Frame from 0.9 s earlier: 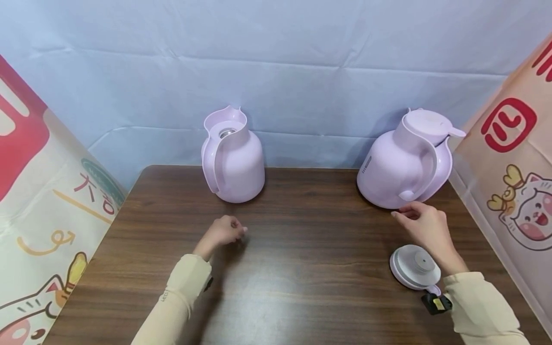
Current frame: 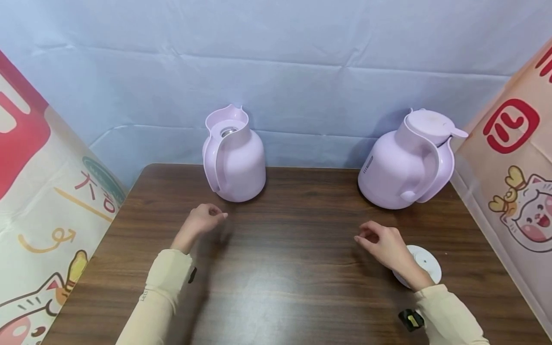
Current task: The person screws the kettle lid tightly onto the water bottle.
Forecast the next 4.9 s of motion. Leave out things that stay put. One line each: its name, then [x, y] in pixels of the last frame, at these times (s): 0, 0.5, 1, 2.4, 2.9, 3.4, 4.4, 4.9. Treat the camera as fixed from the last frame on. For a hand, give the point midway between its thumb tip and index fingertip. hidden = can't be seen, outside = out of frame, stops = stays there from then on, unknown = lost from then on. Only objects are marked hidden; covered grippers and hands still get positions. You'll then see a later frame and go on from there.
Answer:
left hand: [229, 215] [220, 202] [222, 195] [229, 187] [229, 187] [228, 188] [227, 190] [230, 193]
right hand: [363, 233] [352, 239] [343, 248] [330, 257] [329, 254] [330, 254] [332, 251] [332, 249]

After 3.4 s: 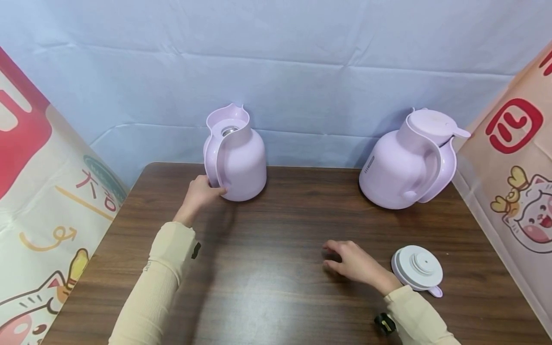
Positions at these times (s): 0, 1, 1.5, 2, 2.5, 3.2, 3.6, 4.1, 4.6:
lilac thermos kettle body: [237, 162] [237, 162] [237, 163] [239, 166] [243, 169] [251, 174] [258, 178] [265, 182] [272, 185]
left hand: [228, 188] [228, 190] [231, 193] [235, 197] [238, 203] [247, 209] [252, 214] [259, 220] [269, 226]
right hand: [331, 254] [333, 251] [333, 249] [333, 245] [333, 242] [330, 238] stops

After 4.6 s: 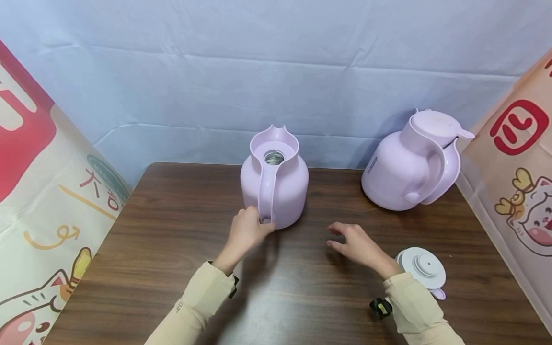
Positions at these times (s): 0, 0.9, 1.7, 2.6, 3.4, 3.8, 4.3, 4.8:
lilac thermos kettle body: [274, 185] [289, 194] [293, 195] stops
left hand: [271, 226] [287, 237] [293, 240] [297, 239] [300, 238] [294, 237] stops
right hand: [334, 235] [334, 231] [332, 217] [329, 211] [329, 212] [334, 217] [350, 222] [378, 227]

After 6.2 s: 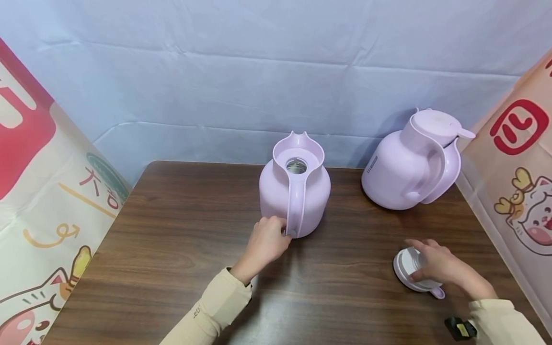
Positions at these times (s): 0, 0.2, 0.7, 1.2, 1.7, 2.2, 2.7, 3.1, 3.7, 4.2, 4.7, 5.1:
lilac and white kettle lid: [417, 269] [418, 269] [418, 269] [418, 270] [418, 261] [414, 251] [406, 240] [401, 236] [394, 225] [386, 210] [381, 204] [379, 197]
right hand: [415, 259] [415, 262] [415, 263] [416, 262] [418, 252] [415, 242] [409, 235] [402, 230] [396, 221] [392, 206] [389, 201] [386, 194]

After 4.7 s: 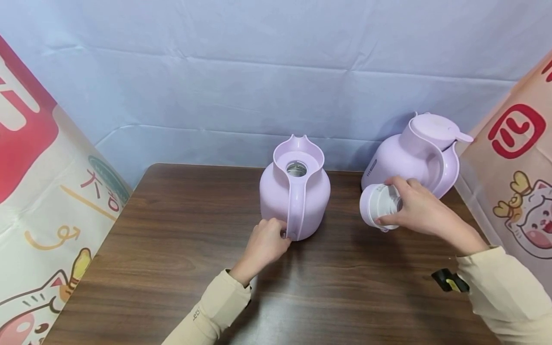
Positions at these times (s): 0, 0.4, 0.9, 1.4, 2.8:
lilac and white kettle lid: [380, 206] [378, 199] [376, 192] [374, 185] [364, 159]
right hand: [388, 203] [385, 196] [385, 189] [383, 181] [374, 155]

